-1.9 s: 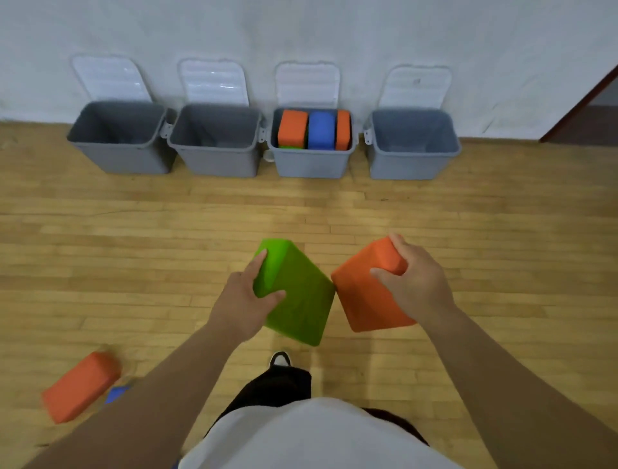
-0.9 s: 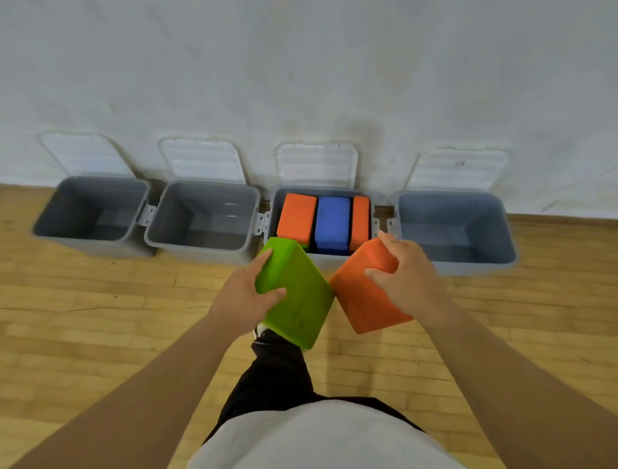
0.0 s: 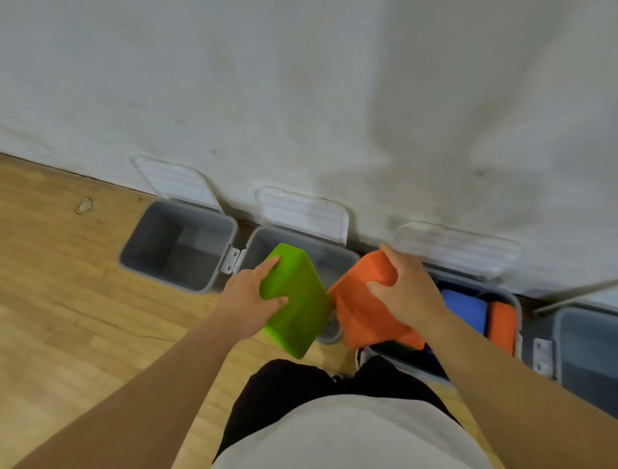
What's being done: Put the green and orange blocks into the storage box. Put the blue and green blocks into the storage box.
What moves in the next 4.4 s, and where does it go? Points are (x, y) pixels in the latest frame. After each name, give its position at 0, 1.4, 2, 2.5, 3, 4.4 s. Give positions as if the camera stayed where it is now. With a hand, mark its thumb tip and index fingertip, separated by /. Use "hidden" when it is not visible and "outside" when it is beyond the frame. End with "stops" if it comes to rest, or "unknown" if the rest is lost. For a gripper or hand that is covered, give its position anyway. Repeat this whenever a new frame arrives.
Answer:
green foam block: (295, 301) (304, 290) (301, 281) (306, 285) (313, 290) (244, 330)
orange foam block: (367, 302) (326, 291) (315, 280) (326, 283) (328, 299) (263, 349)
left hand: (286, 296)/(274, 252) (300, 275)/(306, 265) (296, 301)/(297, 275) (294, 302)/(299, 277) (296, 306)/(301, 287) (197, 449)/(176, 450)
right hand: (370, 280)/(383, 241) (324, 267)/(333, 267) (309, 290)/(326, 274) (315, 302)/(328, 282) (316, 308)/(333, 294) (251, 358)/(256, 313)

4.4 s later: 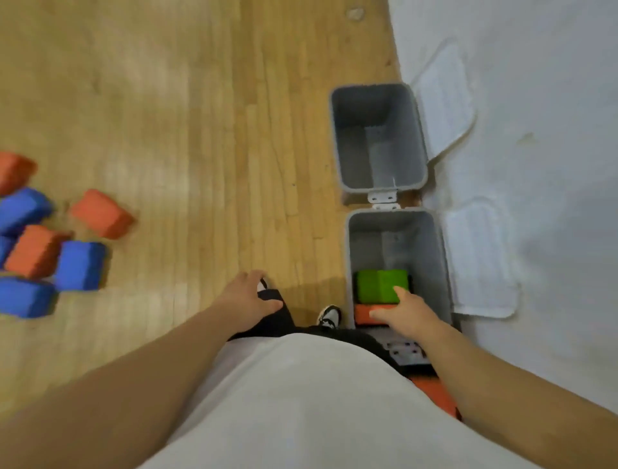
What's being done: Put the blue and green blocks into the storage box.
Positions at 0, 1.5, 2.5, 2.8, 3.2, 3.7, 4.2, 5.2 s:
left hand: (281, 300)/(264, 273) outside outside outside outside outside outside outside
right hand: (366, 312)/(395, 286) outside outside outside outside outside outside outside

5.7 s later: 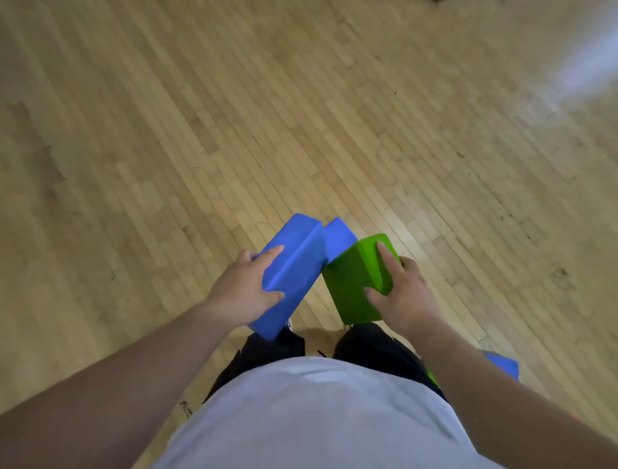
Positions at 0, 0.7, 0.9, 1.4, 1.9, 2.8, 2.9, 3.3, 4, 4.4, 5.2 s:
blue foam block: (288, 274) (254, 392) outside outside outside outside outside outside outside outside outside
green foam block: (359, 278) (303, 300) (243, 371) outside outside outside outside outside outside outside outside
left hand: (282, 290)/(276, 242) (276, 417)/(223, 401) outside outside outside outside outside unknown
right hand: (367, 286)/(385, 240) (309, 308)/(271, 270) (248, 382)/(193, 363) outside outside outside outside unknown

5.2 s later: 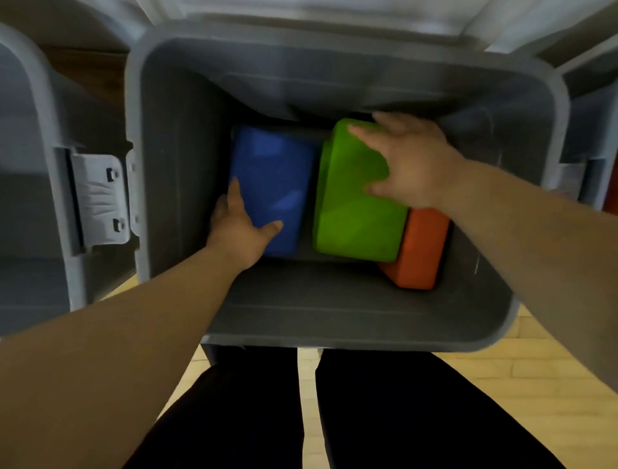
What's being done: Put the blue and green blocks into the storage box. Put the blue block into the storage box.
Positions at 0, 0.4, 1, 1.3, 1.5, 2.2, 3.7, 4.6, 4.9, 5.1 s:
green foam block: (362, 193) (373, 205) stops
left hand: (279, 222)/(234, 177) (301, 300)/(252, 206) unknown
right hand: (367, 189)/(354, 122) (407, 330)/(443, 233) unknown

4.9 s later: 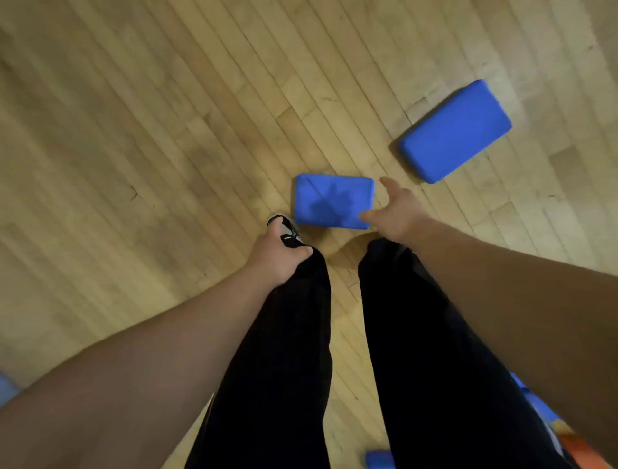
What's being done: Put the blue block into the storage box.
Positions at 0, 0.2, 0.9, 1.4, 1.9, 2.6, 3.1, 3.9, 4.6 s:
blue foam block with a crease: (334, 201) (333, 200) (362, 169) (355, 185) (208, 309) outside outside outside outside
blue foam block: (455, 132) (455, 132) (460, 128) (438, 138) (302, 175) outside outside outside outside
left hand: (317, 246)/(284, 219) (313, 203)/(281, 185) (357, 154)/(347, 119) (352, 172)/(339, 134) (111, 321)/(50, 186) outside outside outside outside
right hand: (363, 211)/(384, 174) (349, 201)/(366, 170) (430, 143)/(485, 149) (427, 159)/(475, 148) (339, 285)/(467, 38) unknown

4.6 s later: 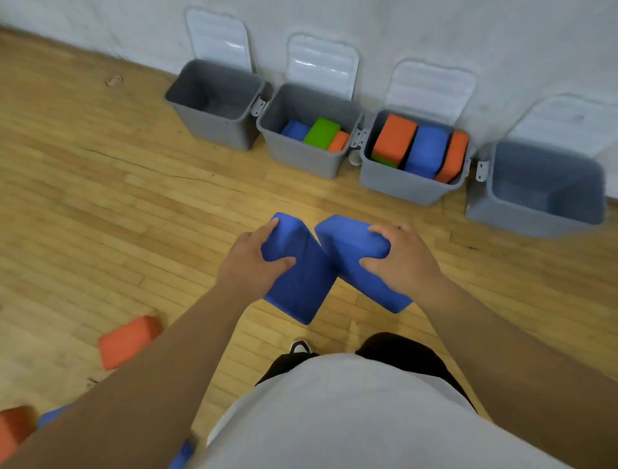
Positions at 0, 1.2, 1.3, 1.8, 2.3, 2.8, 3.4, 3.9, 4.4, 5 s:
blue foam block with a crease: (298, 268) (281, 30) (281, 30) (308, 80) (321, 114) (325, 117) (322, 111) stops
blue foam block: (359, 259) (325, 88) (321, 86) (338, 113) (347, 133) (347, 135) stops
left hand: (291, 256)/(274, 217) (279, 38)/(282, 24) (282, 39)/(288, 29) (310, 85)/(317, 81) (320, 124)/(323, 112) (318, 134)/(326, 120) (294, 108)/(295, 106) (282, 21)/(281, 17) (298, 54)/(282, 58) (324, 166)/(315, 192)
right hand: (362, 258)/(370, 226) (321, 57)/(336, 58) (319, 53)/(336, 58) (333, 100)/(349, 101) (333, 131)/(351, 126) (330, 133)/(349, 127) (319, 108)/(335, 114) (309, 38)/(332, 45) (333, 48)/(342, 48) (285, 134)/(268, 139)

